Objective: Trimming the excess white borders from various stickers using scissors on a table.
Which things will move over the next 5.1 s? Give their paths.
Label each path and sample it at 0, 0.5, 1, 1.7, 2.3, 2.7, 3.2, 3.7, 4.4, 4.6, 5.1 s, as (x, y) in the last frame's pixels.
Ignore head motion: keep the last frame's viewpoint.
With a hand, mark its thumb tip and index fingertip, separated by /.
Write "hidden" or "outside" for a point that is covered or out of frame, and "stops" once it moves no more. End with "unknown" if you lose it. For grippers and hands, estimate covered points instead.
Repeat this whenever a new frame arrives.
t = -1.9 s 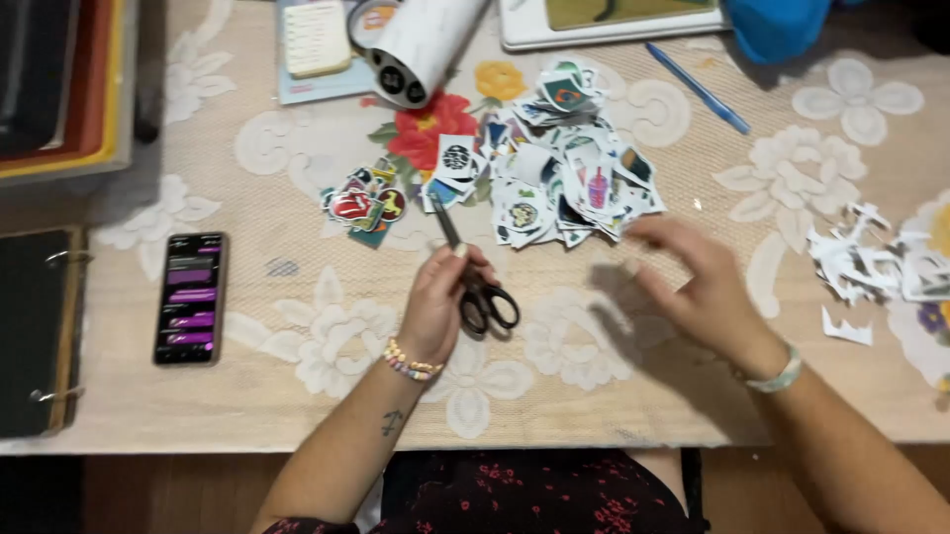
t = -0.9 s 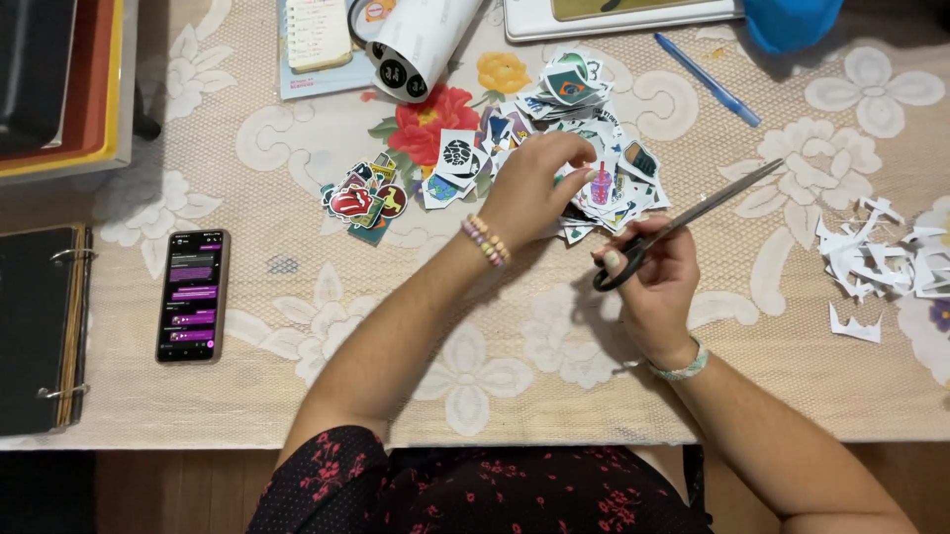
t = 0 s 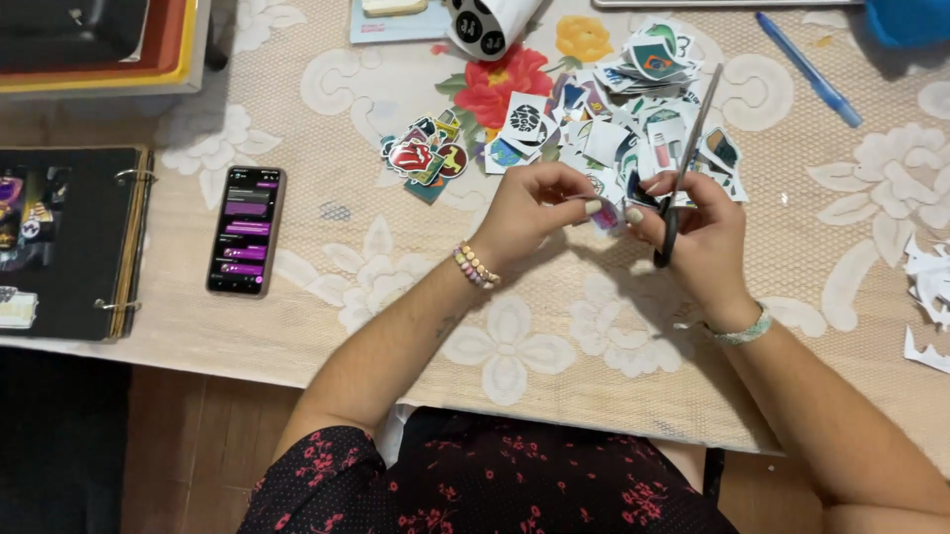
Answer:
black-handled scissors: (683, 175) (647, 204) (642, 206) (679, 203) (677, 203) (666, 205) (602, 253) stops
pink and purple bubble tea sticker: (604, 214) (590, 228) (601, 218) (603, 220) (597, 218) (599, 219) (578, 212) stops
left hand: (593, 208)/(600, 196) (599, 216)/(593, 204) (598, 215)/(597, 214) (604, 231)/(597, 230) (605, 233)/(602, 225) (601, 234)/(603, 230) (586, 216)/(587, 223) (586, 220)/(585, 223) (585, 221)/(585, 224) (587, 220)/(587, 223) (596, 225)/(593, 231)
right hand: (626, 213)/(653, 191) (599, 236)/(619, 223) (596, 238)/(614, 229) (621, 224)/(643, 219) (622, 226)/(646, 219) (621, 225)/(640, 220) (569, 280)/(589, 271) (571, 278)/(589, 271) stops

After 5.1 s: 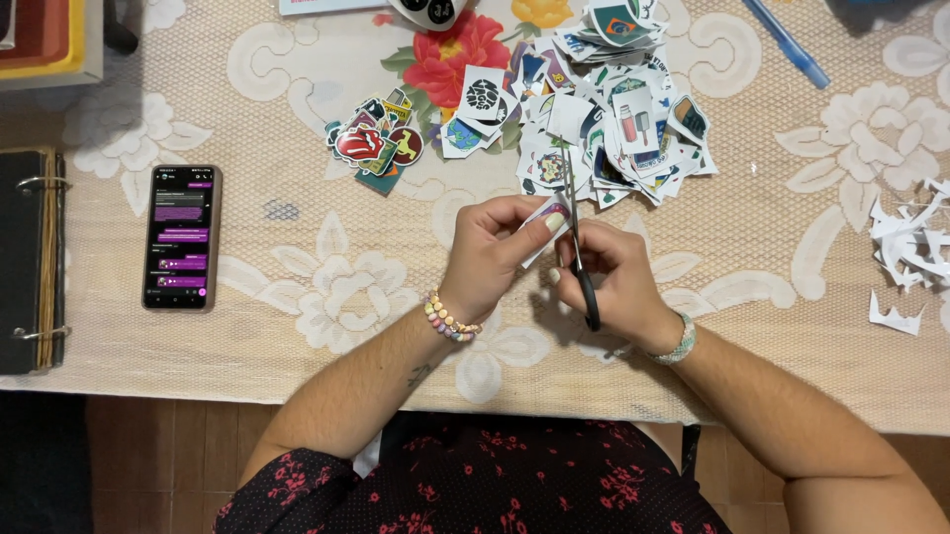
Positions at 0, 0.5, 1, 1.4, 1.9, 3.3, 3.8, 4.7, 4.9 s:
left hand: (563, 215)/(560, 221) (567, 225)/(565, 227) (559, 226)/(555, 226) (552, 229)/(548, 230) (557, 223)/(552, 228) (552, 226)/(549, 226) (546, 230)/(542, 231) (559, 219)/(557, 210) (562, 208)/(558, 202)
right hand: (545, 268)/(561, 264) (548, 267)/(564, 265) (549, 273)/(566, 269) (547, 278)/(564, 276) (543, 277)/(559, 271) (544, 279)/(562, 279) (545, 285)/(561, 283) (553, 273)/(563, 270) (552, 273)/(564, 270)

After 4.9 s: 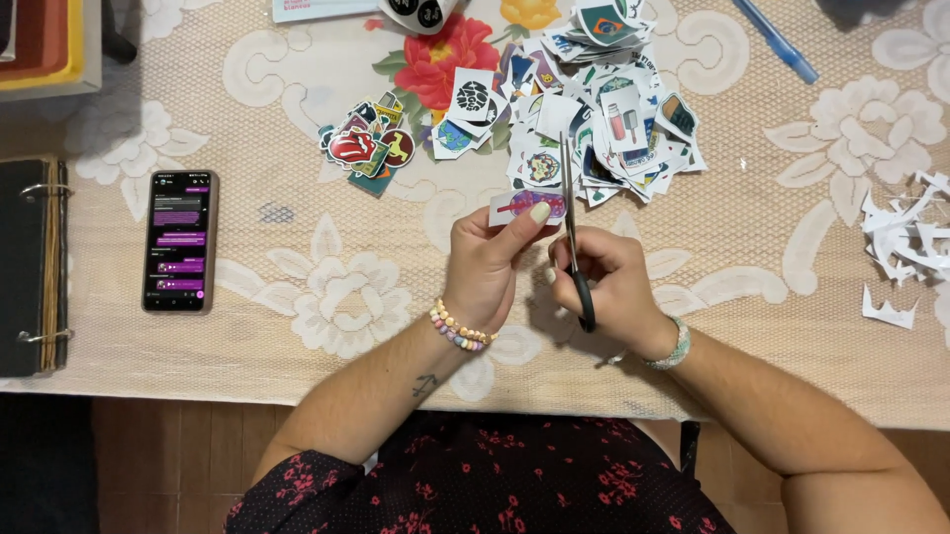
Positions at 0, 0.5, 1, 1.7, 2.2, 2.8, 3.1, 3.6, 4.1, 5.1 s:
pink and purple bubble tea sticker: (530, 208) (535, 217) (530, 213) (530, 204) (523, 202) (518, 201) (518, 198) (545, 188) (544, 188) (550, 206)
left hand: (549, 208)/(546, 202) (558, 218)/(552, 211) (555, 217)/(546, 214) (544, 205)/(537, 209) (539, 198)/(527, 217) (529, 195)/(512, 223) (529, 194)/(512, 221) (554, 184)/(530, 210) (552, 184)/(528, 210) (554, 205)/(541, 219)

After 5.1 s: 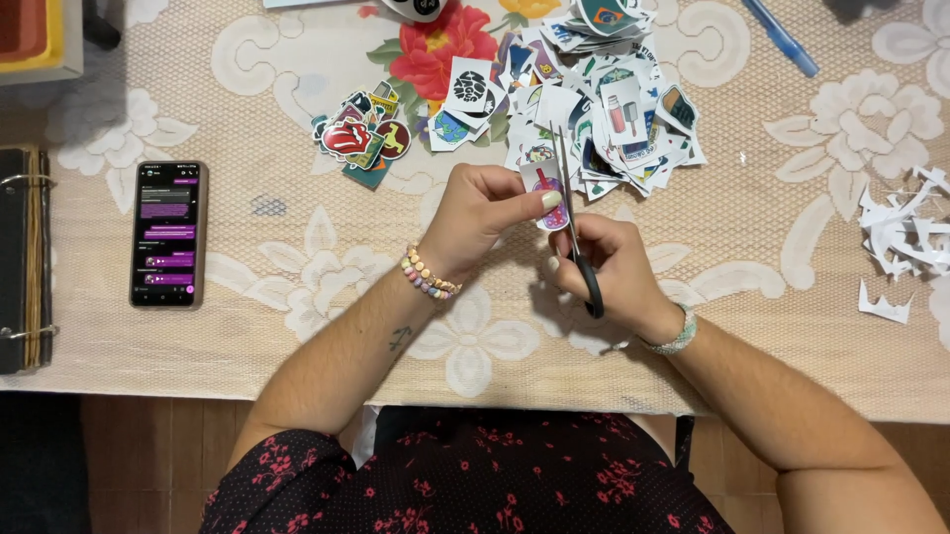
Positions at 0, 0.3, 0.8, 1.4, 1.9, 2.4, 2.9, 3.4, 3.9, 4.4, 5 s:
black-handled scissors: (572, 225) (571, 225) (573, 223) (575, 221) (575, 219) (613, 192) (630, 171) (629, 167) (829, 116) (759, 142) (681, 171)
pink and purple bubble tea sticker: (548, 199) (547, 199) (550, 200) (553, 203) (554, 201) (551, 200) (557, 214) (561, 221) (552, 205) (559, 215) (562, 223)
left hand: (552, 197)/(538, 212) (550, 198)/(536, 215) (561, 201)/(538, 225) (561, 205)/(548, 221) (566, 200)/(555, 216) (562, 200)/(545, 219) (574, 218)/(560, 220) (575, 229)/(567, 222) (552, 218)/(564, 199) (561, 212)/(567, 215) (561, 215)/(564, 219)
right hand: (541, 259)/(557, 255) (541, 258)/(558, 254) (540, 255)/(558, 253) (545, 256)/(559, 252) (543, 252)/(557, 250) (565, 219)/(587, 222) (575, 204)/(598, 203) (578, 205)/(599, 201) (793, 168)/(802, 156) (864, 150)/(878, 140) (637, 195)/(648, 186)

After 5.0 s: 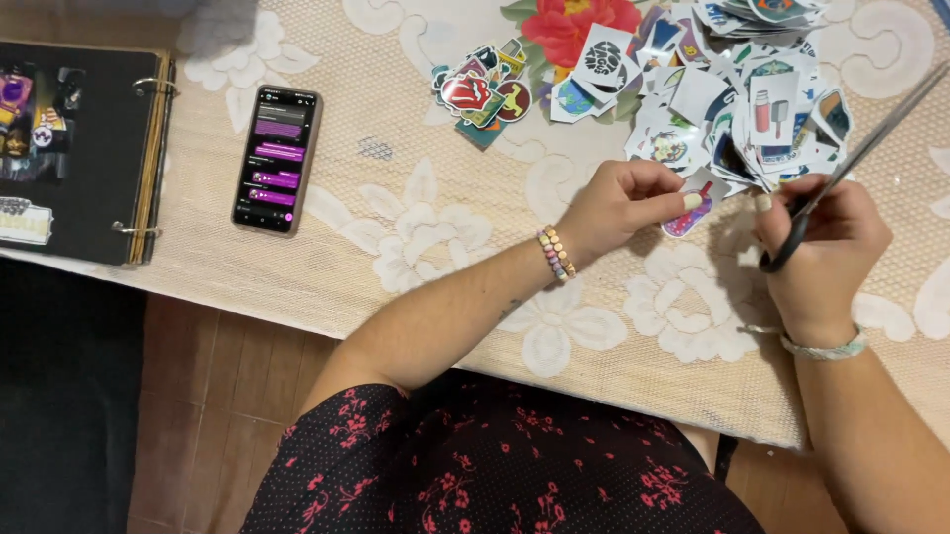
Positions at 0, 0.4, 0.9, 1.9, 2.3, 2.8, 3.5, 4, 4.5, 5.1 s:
black-handled scissors: (834, 178) (761, 200) (713, 228) (708, 233) (712, 230) (711, 230) (709, 240) (705, 245) (698, 248) (695, 253)
pink and purple bubble tea sticker: (690, 211) (678, 189) (690, 204) (697, 207) (698, 206) (692, 210) (691, 221) (684, 225) (676, 234) (672, 240)
left hand: (692, 202)/(692, 207) (679, 183)/(683, 186) (695, 195)/(692, 196) (697, 197)/(698, 198) (698, 199)/(696, 202) (699, 203)/(697, 204) (693, 217)/(689, 217) (684, 222)/(683, 220) (674, 223)/(673, 223) (674, 230)/(676, 229)
right hand: (771, 196)/(788, 189) (702, 237)/(722, 236) (664, 261)/(682, 259) (660, 256)/(682, 256) (661, 254)/(680, 257) (663, 258)/(682, 259) (665, 266)/(684, 263) (667, 272)/(684, 273) (664, 284)/(681, 282) (663, 291)/(675, 284)

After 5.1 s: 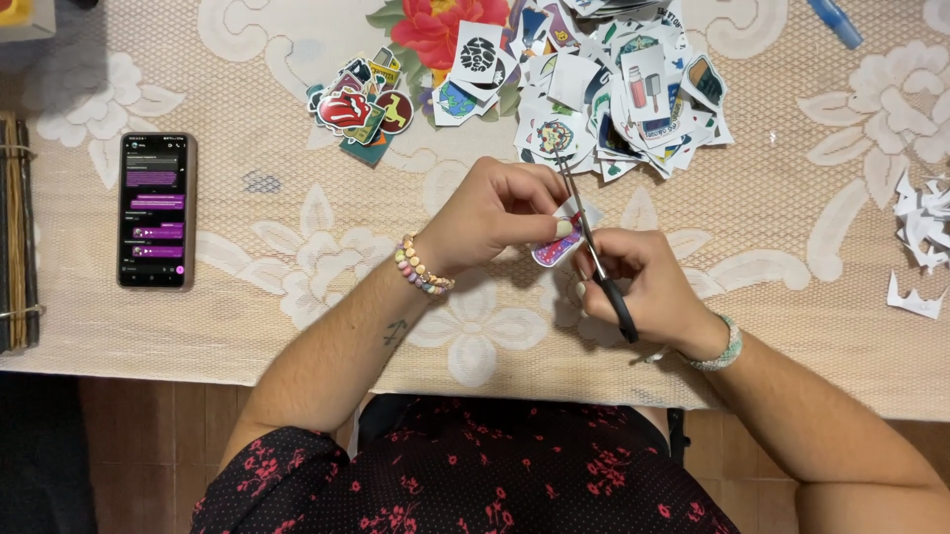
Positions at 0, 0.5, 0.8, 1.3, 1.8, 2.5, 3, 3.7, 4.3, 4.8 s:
black-handled scissors: (591, 246) (594, 241) (593, 240) (605, 234) (599, 244) (596, 243) (597, 242) (608, 239) (609, 224) (607, 233)
pink and purple bubble tea sticker: (563, 239) (565, 231) (561, 235) (569, 233) (565, 239) (565, 240) (568, 240) (588, 237) stops
left hand: (563, 229)/(565, 227) (571, 206)/(571, 205) (571, 209)/(571, 209) (571, 203)/(569, 213) (572, 212)/(570, 216) (573, 214)/(570, 218) (574, 212)/(572, 217) (581, 219)/(583, 218) stops
right hand: (567, 289)/(577, 279) (574, 283)/(584, 273) (570, 285)/(579, 275) (592, 279)/(604, 276) (572, 283)/(584, 271) (571, 284)/(582, 274) (572, 284)/(581, 272) (572, 272)/(579, 261) (577, 275)/(579, 262) (581, 280)/(582, 265)

